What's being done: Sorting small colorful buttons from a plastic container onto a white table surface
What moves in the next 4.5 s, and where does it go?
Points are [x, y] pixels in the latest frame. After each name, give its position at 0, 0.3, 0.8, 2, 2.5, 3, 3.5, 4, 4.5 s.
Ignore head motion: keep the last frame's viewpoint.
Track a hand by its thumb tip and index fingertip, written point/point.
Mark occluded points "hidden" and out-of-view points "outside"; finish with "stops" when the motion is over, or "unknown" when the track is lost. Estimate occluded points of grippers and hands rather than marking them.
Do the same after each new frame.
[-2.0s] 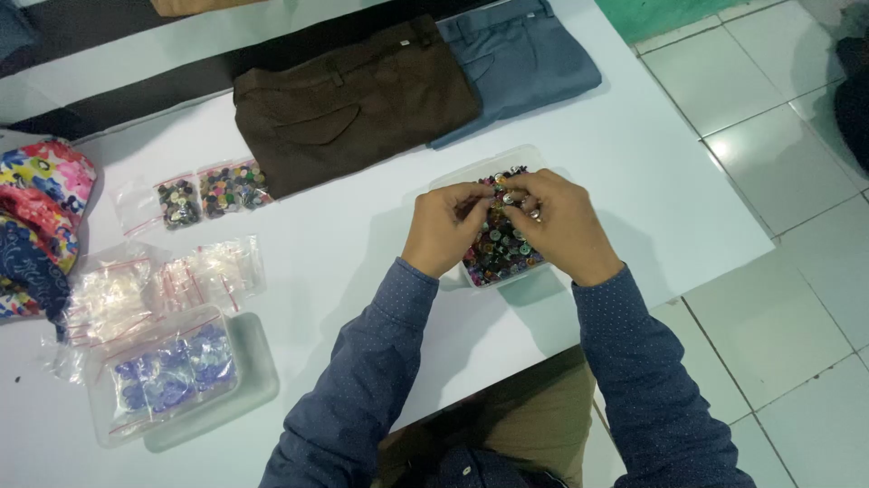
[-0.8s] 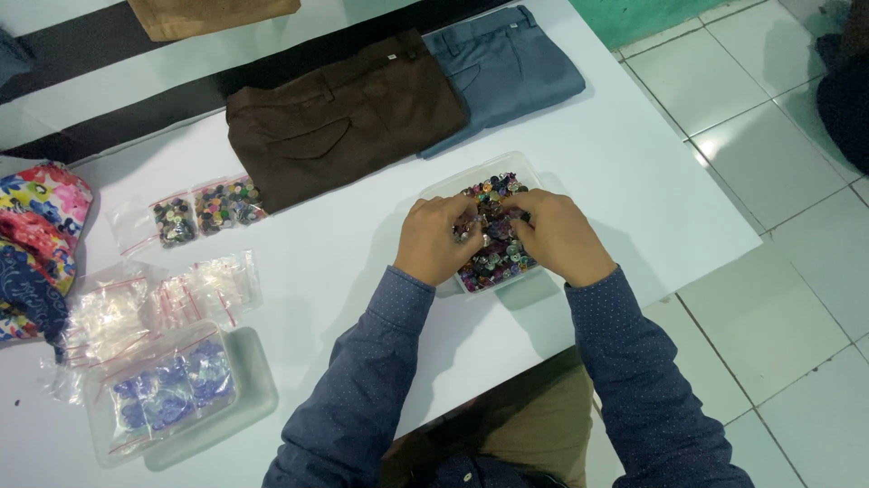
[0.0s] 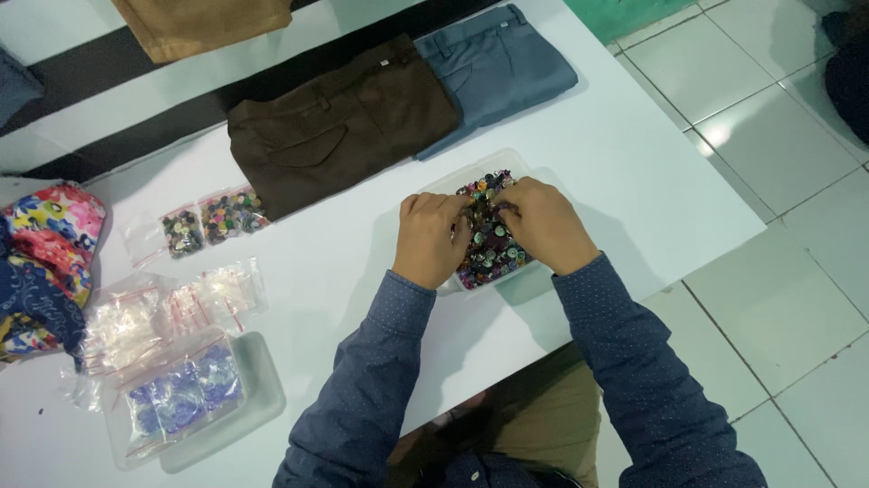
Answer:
left hand: [460, 220]/[468, 204] [466, 221]/[473, 203] [492, 205]/[498, 194] [458, 230]/[463, 229] [463, 236]/[469, 227] [455, 232]/[463, 221] [457, 238]/[459, 227] [456, 235]/[461, 222] [457, 234]/[459, 218]
right hand: [504, 211]/[497, 205] [505, 202]/[496, 190] [501, 212]/[487, 196] [496, 228]/[488, 219] [511, 251]/[508, 253] [484, 254]/[480, 239] [505, 230]/[502, 208] [521, 227]/[514, 211] [511, 222]/[505, 209]

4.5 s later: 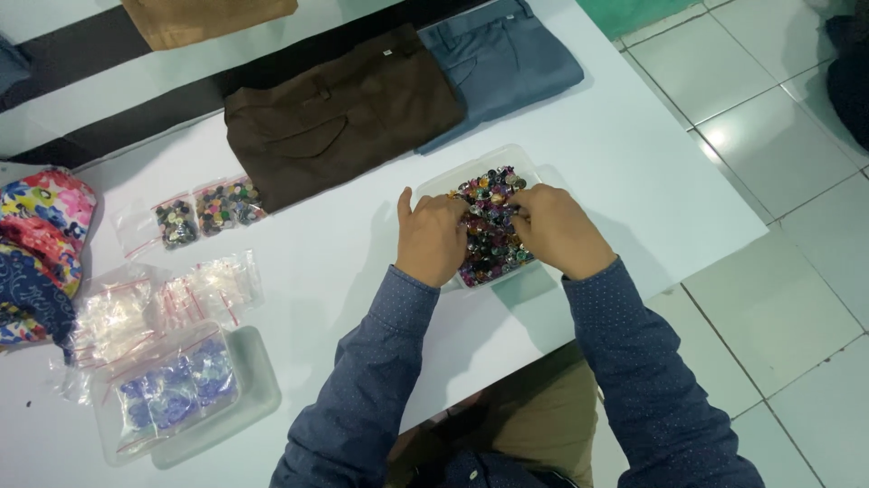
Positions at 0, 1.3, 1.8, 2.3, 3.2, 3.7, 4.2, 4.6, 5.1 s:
left hand: [460, 229]/[462, 213] [467, 227]/[468, 215] [462, 216]/[473, 195] [469, 221]/[479, 211] [458, 200]/[461, 196] [468, 215]/[475, 205] [458, 219]/[468, 217] [471, 210]/[480, 200] [395, 239]/[399, 226]
right hand: [516, 218]/[509, 205] [512, 213]/[508, 206] [527, 212]/[514, 194] [515, 207]/[507, 202] [502, 228]/[495, 202] [510, 209]/[501, 203] [513, 215]/[500, 210] [506, 218]/[489, 198] [424, 242]/[415, 229]

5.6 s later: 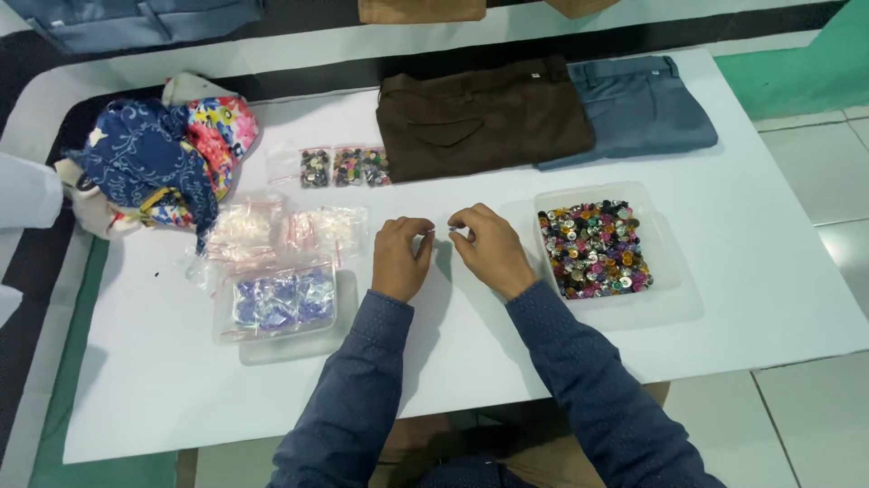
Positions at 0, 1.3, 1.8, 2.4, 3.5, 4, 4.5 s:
left hand: [429, 237]/[433, 229] [533, 307]/[533, 308] [562, 260]/[568, 254] [622, 268]/[634, 252] [556, 215]/[593, 199] [562, 216]/[591, 211] [563, 213]/[591, 212]
right hand: [455, 236]/[449, 225] [567, 343]/[558, 323] [632, 314]/[635, 288] [628, 318]/[631, 287] [575, 268]/[574, 251] [624, 239]/[621, 219] [619, 249]/[614, 227]

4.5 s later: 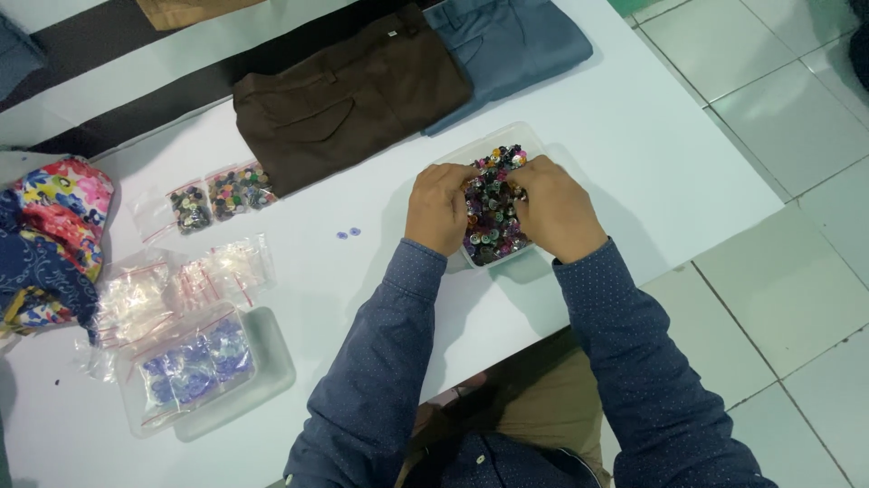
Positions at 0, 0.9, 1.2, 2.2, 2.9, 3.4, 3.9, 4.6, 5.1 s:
left hand: [454, 184]/[479, 175] [452, 184]/[476, 172] [457, 185]/[477, 173] [477, 186]/[490, 166] [469, 186]/[485, 170] [470, 187]/[479, 171] [459, 184]/[468, 172] [464, 188]/[478, 175] [461, 194]/[474, 183]
right hand: [521, 202]/[511, 180] [488, 216]/[484, 198] [500, 186]/[491, 171] [521, 195]/[510, 181] [516, 194]/[503, 175] [524, 185]/[520, 172] [508, 187]/[502, 175] [519, 229]/[517, 211] [510, 192]/[504, 181]

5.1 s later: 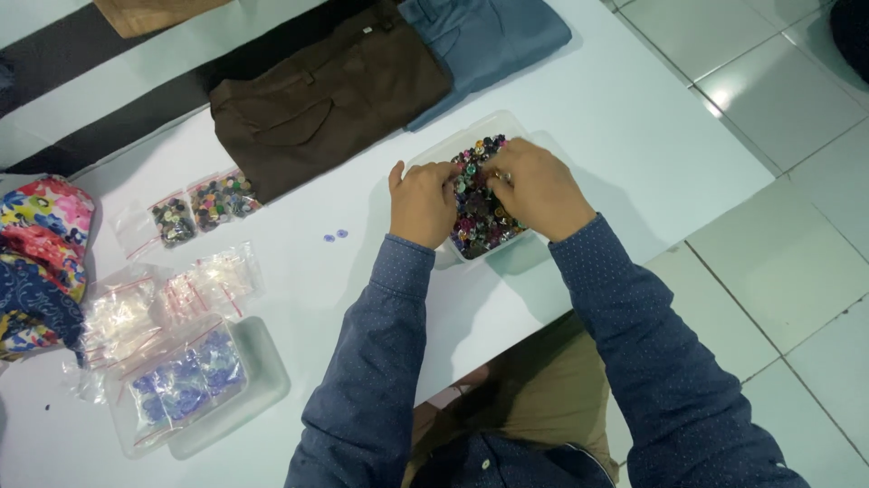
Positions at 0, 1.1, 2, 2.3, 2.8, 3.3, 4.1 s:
small lavender-blue button: hidden hidden hidden [472, 177] [429, 191] [316, 263] [328, 264]
small lavender-blue button: hidden hidden hidden [491, 174] [448, 183] [338, 252] [342, 254]
left hand: [445, 187]/[458, 175] [471, 177]/[486, 156] [469, 182]/[478, 159] [477, 177]/[483, 163] [427, 202]/[428, 186] [318, 267]/[316, 257] [338, 263]/[326, 254]
right hand: [495, 180]/[487, 170] [510, 174]/[497, 144] [507, 184]/[494, 166] [492, 181]/[491, 168] [457, 193]/[450, 182] [340, 259]/[333, 251] [342, 261]/[340, 247]

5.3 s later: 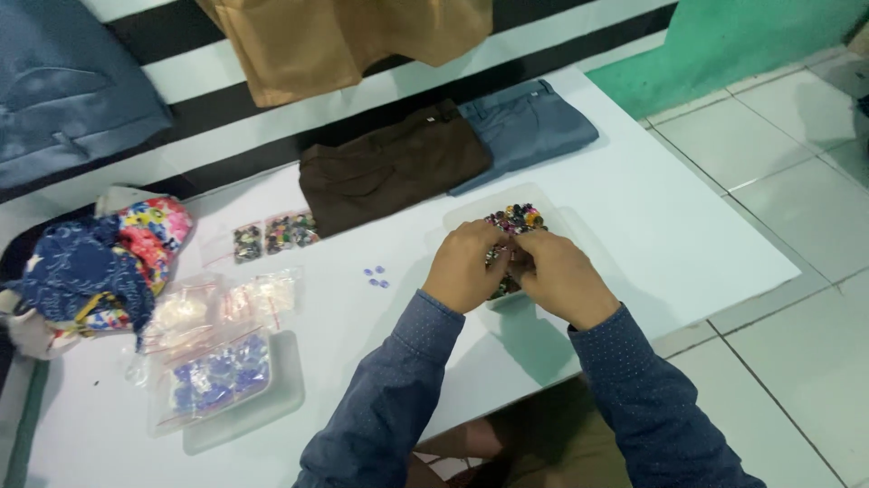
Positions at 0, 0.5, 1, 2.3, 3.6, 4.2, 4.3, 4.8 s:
left hand: [504, 256]/[508, 247] [495, 247]/[503, 233] [477, 243]/[487, 235] [495, 251]/[506, 242] [500, 242]/[506, 225] [496, 229]/[494, 222] [491, 227]/[492, 220] [484, 229]/[489, 221]
right hand: [525, 271]/[515, 250] [548, 248]/[540, 231] [523, 269]/[514, 247] [537, 254]/[531, 247] [521, 231]/[510, 200] [520, 227]/[510, 213] [509, 236]/[502, 224] [513, 242]/[514, 232]

